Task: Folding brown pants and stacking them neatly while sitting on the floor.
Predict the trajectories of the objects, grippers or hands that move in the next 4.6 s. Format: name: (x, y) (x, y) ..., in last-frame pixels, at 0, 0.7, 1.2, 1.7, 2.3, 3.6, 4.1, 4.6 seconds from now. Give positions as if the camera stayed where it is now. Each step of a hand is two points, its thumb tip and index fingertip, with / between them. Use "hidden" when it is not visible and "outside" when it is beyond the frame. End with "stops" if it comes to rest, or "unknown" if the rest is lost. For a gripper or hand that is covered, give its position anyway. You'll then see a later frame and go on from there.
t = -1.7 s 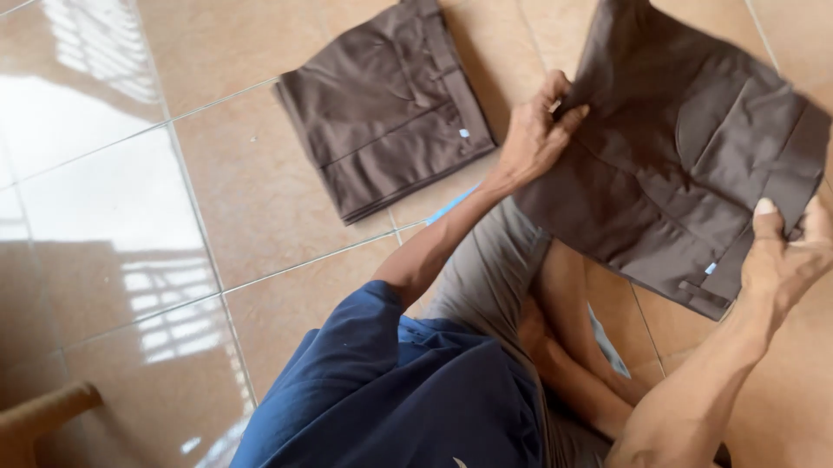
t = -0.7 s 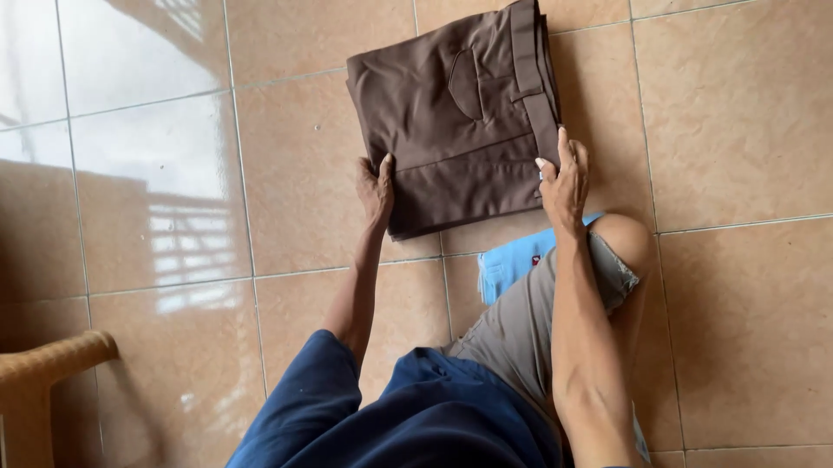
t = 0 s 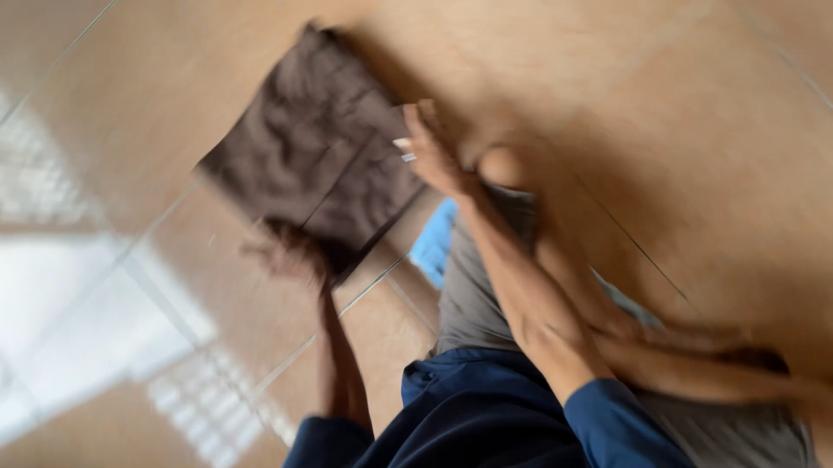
brown pants: hidden outside outside outside outside outside (723, 234) (780, 238)
left hand: (289, 226)/(262, 220) outside outside outside outside outside (707, 298)/(666, 240) (756, 283)/(762, 265)
right hand: (405, 140)/(411, 100) outside outside outside outside outside (727, 306)/(736, 297) outside

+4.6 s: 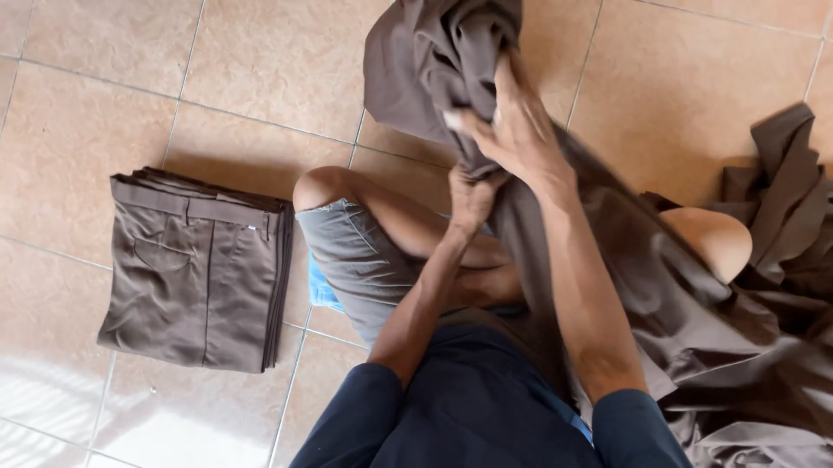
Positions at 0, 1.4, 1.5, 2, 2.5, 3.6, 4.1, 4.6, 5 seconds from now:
brown pants: (501, 130) (486, 133) (486, 133) (498, 148) (416, 130) (392, 129) (374, 129) (388, 125) (387, 124)
left hand: (505, 174)/(498, 159) (464, 166)/(423, 108) (483, 185)/(439, 121) (499, 216)/(508, 184) (337, 144)/(330, 121) (467, 194)/(457, 162) (477, 179)/(452, 139) (483, 172)/(475, 146) (462, 153)/(458, 142)
right hand: (462, 115)/(504, 51) (538, 173)/(566, 140) (526, 161)/(566, 122) (538, 147)/(567, 127) (497, 176)/(506, 158) (511, 147)/(515, 139) (482, 175)/(476, 159) (495, 169)/(487, 155) (506, 147)/(506, 128)

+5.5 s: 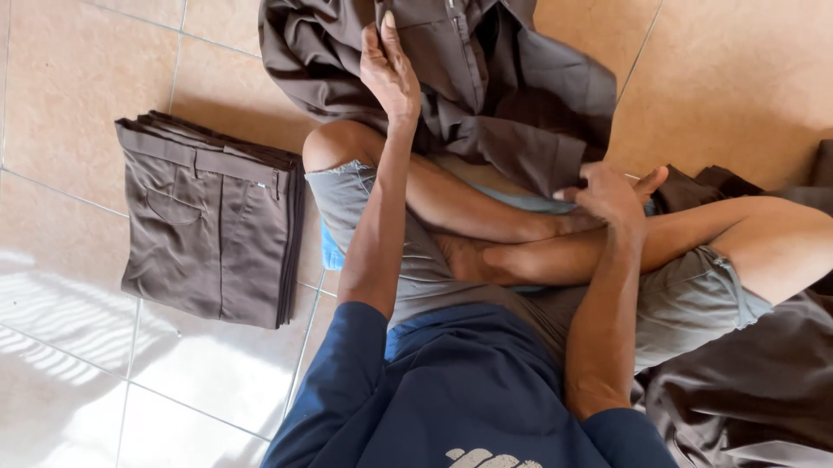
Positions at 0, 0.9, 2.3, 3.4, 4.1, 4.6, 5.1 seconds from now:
brown pants: (449, 78) (400, 103) (469, 77) (640, 48) (631, 38) (616, 37) (598, 48)
left hand: (389, 21)/(394, 28) (507, 120)/(513, 112) (586, 118)/(588, 98) outside (423, 44)/(415, 41) (372, 30)/(364, 30) (375, 26)/(367, 27)
right hand: (566, 196)/(583, 190) (534, 153)/(540, 143) (581, 207)/(581, 200) (801, 78)/(780, 105) (724, 106)/(729, 99) (723, 153)/(755, 147) (724, 86)/(761, 50)

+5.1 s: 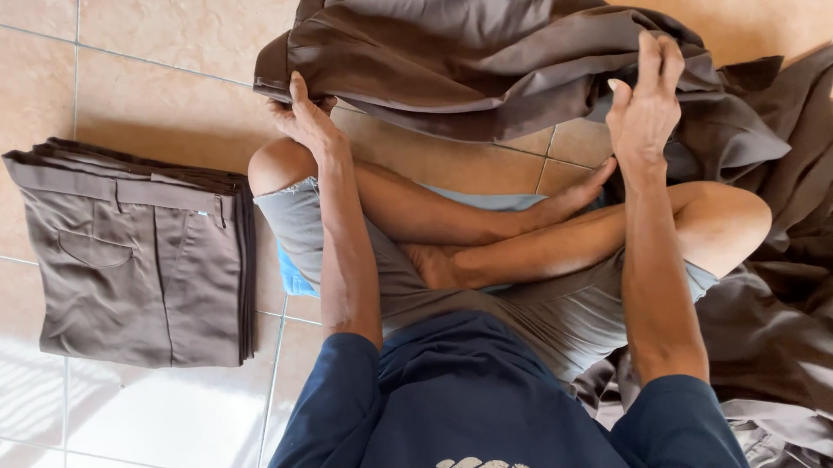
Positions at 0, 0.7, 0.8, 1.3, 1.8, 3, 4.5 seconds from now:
brown pants: (501, 65) (499, 65) (496, 63) (483, 50) (516, 73) (502, 108) (504, 106)
left hand: (290, 79)/(284, 80) (280, 63)/(272, 61) (280, 61)/(271, 59) (271, 70)/(261, 72) (540, 137)/(543, 82) (339, 114)/(335, 86) (333, 107)/(331, 79)
right hand: (618, 79)/(638, 44) (521, 148)/(524, 128) (520, 146)/(514, 128) (603, 98)/(601, 91) (594, 113)/(594, 111) (573, 172)/(577, 172) (602, 153)/(604, 157)

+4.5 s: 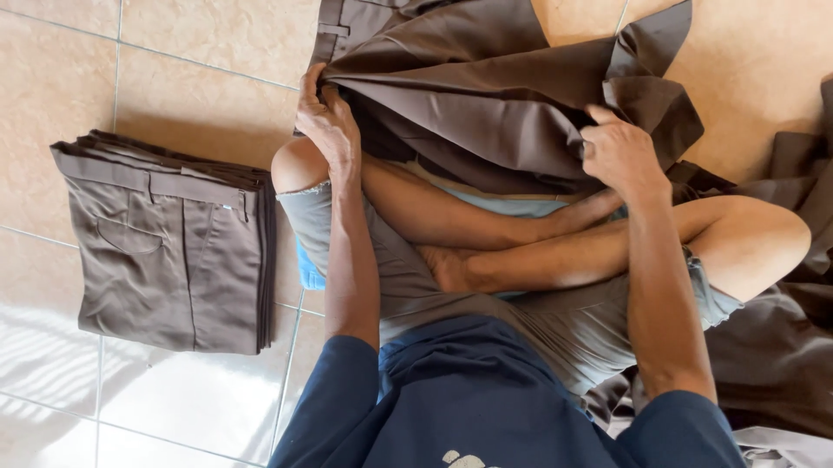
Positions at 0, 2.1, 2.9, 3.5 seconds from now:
brown pants: (495, 97) (541, 40) (434, 95) (411, 113)
left hand: (327, 93)/(324, 65) (320, 113)/(326, 90) (364, 155)/(366, 121) (436, 191)/(429, 166)
right hand: (593, 149)/(596, 153) (650, 135)/(649, 112) (551, 151)/(553, 148) (585, 135)/(587, 132)

